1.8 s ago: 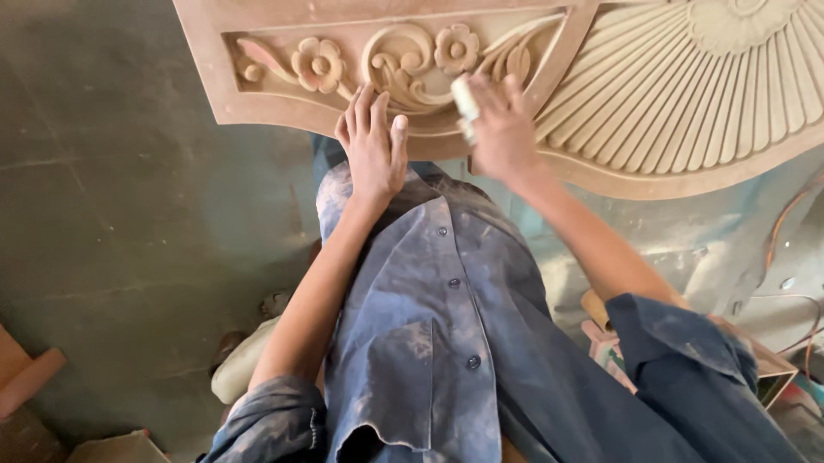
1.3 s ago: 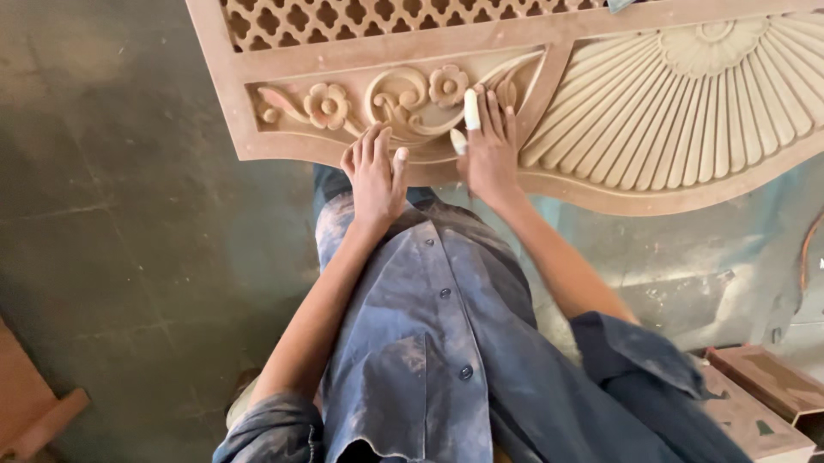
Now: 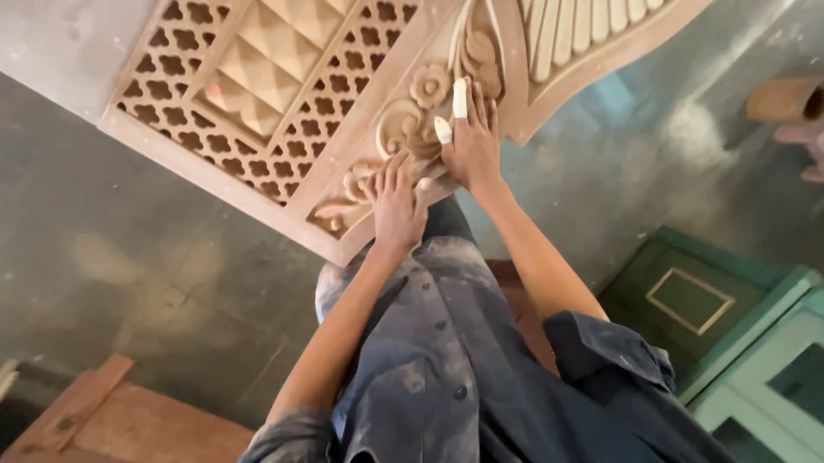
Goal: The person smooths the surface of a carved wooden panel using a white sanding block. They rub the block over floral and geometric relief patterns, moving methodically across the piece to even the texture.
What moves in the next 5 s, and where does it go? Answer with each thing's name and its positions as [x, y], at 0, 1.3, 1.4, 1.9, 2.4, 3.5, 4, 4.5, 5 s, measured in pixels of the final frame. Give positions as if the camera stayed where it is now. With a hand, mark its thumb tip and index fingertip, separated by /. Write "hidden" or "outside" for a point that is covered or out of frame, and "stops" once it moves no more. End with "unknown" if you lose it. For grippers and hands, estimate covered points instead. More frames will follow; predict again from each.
left hand: [426, 187]/[410, 161] [411, 170]/[403, 148] [409, 170]/[400, 149] [413, 166]/[404, 141] [413, 160]/[407, 138] [420, 158]/[411, 137] [426, 154]/[417, 144] [405, 160]/[400, 143] [427, 145]/[421, 133]
right hand: [441, 127]/[466, 87] [406, 155]/[441, 124] [408, 152]/[444, 125] [401, 161]/[421, 127] [401, 165]/[420, 143] [440, 85]/[450, 58] [432, 102]/[436, 63] [417, 77]/[428, 34] [446, 135]/[449, 111]

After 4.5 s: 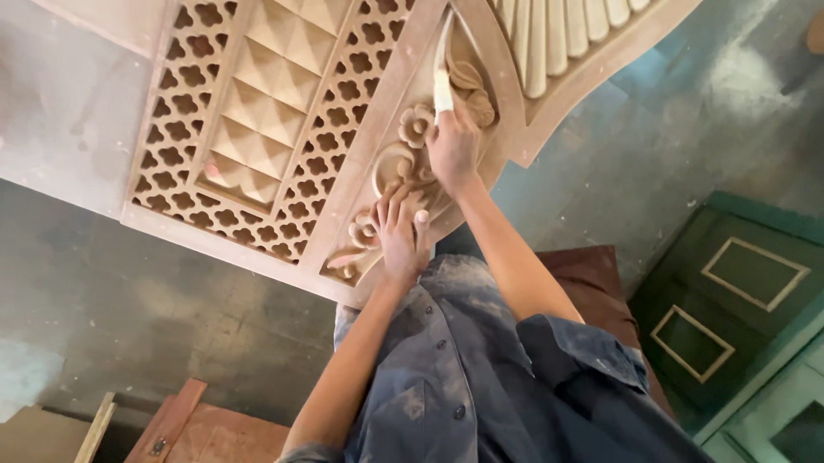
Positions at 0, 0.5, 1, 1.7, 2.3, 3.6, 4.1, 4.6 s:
small folded grey sandpaper piece: hidden [456, 159] [447, 138] [458, 111] [464, 142] hidden [466, 118] [462, 105]
left hand: [423, 206]/[419, 187] [446, 187]/[440, 173] [447, 148]/[443, 145] [457, 133]/[453, 131] [467, 148]/[464, 152] [466, 133]/[459, 116] [461, 126]/[460, 117] [464, 125]/[456, 118]
right hand: [434, 119]/[441, 80] [466, 171]/[468, 148] [512, 148]/[525, 126] [502, 163]/[523, 133] [502, 158]/[530, 125] [506, 168]/[525, 132] [501, 172]/[521, 141] [503, 171]/[524, 140]

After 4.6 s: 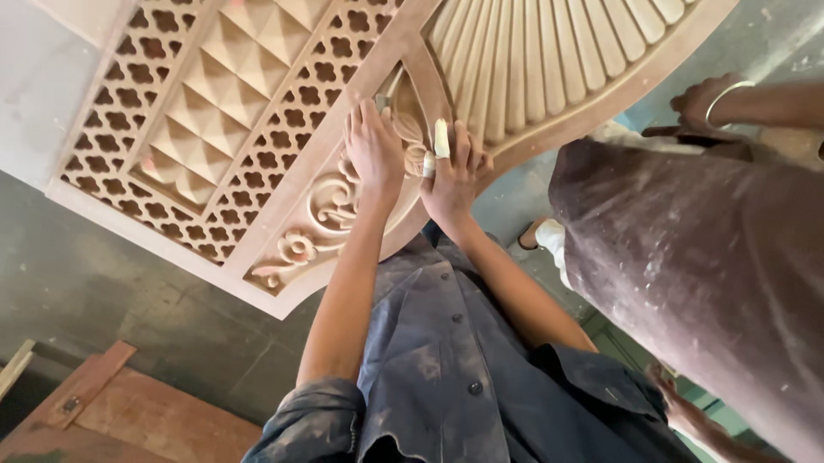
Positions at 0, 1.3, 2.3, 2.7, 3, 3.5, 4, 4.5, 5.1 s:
small folded grey sandpaper piece: [381, 103] hidden [395, 139] [383, 137] [382, 140] [384, 145] [386, 151] hidden hidden
left hand: [385, 123]/[377, 116] [386, 121]/[377, 117] [395, 142]/[385, 146] [392, 145]/[383, 149] [391, 144]/[386, 153] [397, 161]/[394, 169] [384, 148]/[377, 151] [396, 166]/[390, 167] [400, 183]/[395, 191]
right hand: [430, 166]/[443, 132] [428, 155]/[437, 118] [426, 153]/[433, 116] [425, 153]/[432, 118] [424, 157]/[430, 120] [425, 157]/[431, 123] [432, 163]/[436, 118] stops

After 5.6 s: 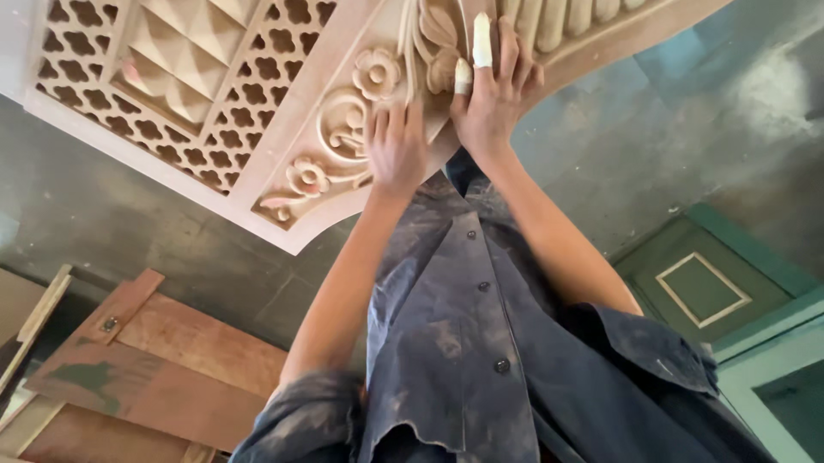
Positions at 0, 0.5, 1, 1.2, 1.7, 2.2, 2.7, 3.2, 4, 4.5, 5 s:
small folded grey sandpaper piece: hidden hidden [408, 120] [412, 35] [426, 33] [436, 18] [420, 24] [431, 42] [419, 78] [418, 111] [419, 75]
left hand: [414, 130]/[414, 117] [410, 146]/[409, 138] [403, 130]/[398, 123] [377, 134]/[370, 119] [355, 133]/[353, 123] [343, 134]/[343, 125] [351, 126]/[352, 117] [361, 125]/[361, 122] [363, 137]/[361, 135] [364, 139]/[363, 138] [361, 134]/[360, 131]
right hand: [463, 77]/[483, 32] [461, 61]/[485, 17] [417, 95]/[429, 61] [420, 69]/[419, 42] [428, 57]/[429, 39] [435, 28]/outside [414, 45]/[417, 24] [421, 54]/[426, 54] [415, 87]/[434, 62] [417, 118]/[420, 108] [407, 99]/[425, 76]

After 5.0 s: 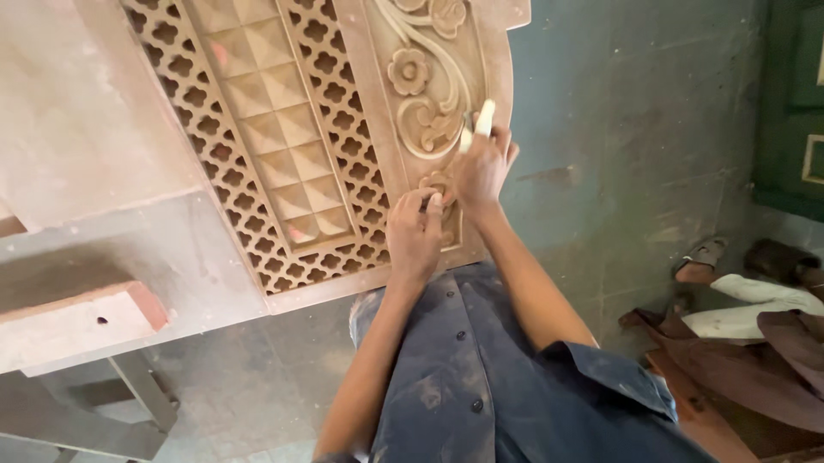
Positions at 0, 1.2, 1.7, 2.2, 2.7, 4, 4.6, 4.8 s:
small folded grey sandpaper piece: [470, 123] [464, 64] [474, 74] [462, 31] [477, 118] hidden hidden hidden
left hand: [433, 197]/[432, 194] [430, 205]/[431, 204] [435, 202]/[434, 199] [441, 197]/[441, 197] [457, 190]/[455, 185] [447, 194]/[447, 193] stops
right hand: [466, 147]/[476, 121] [461, 140]/[468, 129] [441, 108]/[465, 63] [449, 121]/[460, 94] [455, 144]/[467, 127] [455, 123]/[464, 101] [446, 125]/[470, 72] [457, 110]/[482, 73]

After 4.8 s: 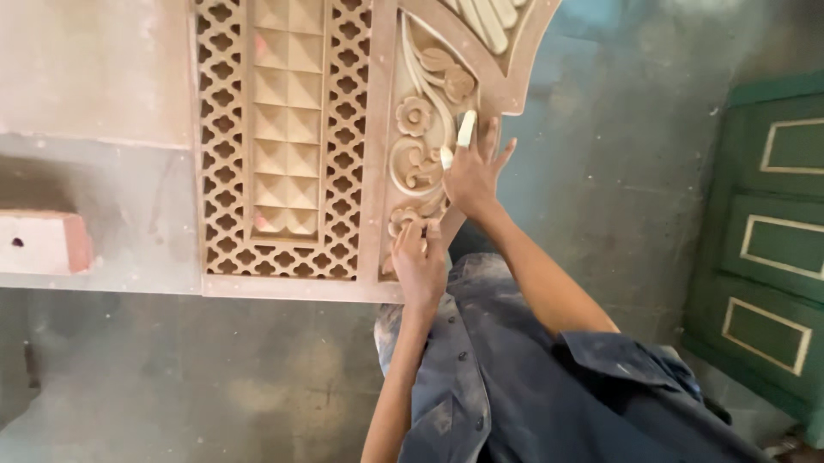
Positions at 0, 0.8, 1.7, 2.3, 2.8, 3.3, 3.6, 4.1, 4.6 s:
small folded grey sandpaper piece: hidden hidden hidden [436, 177] [430, 173] [420, 169] [425, 167] [424, 159] hidden
left hand: [434, 222]/[435, 224] [432, 224]/[431, 227] [375, 228]/[371, 221] [408, 245]/[416, 245] [410, 248]/[416, 246] [404, 245]/[410, 242] [403, 242]/[409, 241] [406, 242]/[413, 241] [410, 238]/[417, 236]
right hand: [443, 146]/[468, 115] [434, 171]/[457, 130] [504, 135]/[477, 118] [451, 173]/[421, 177] [433, 172]/[425, 168] [423, 168]/[391, 160] [424, 168]/[394, 159] [427, 162]/[412, 156] [419, 163]/[405, 155]

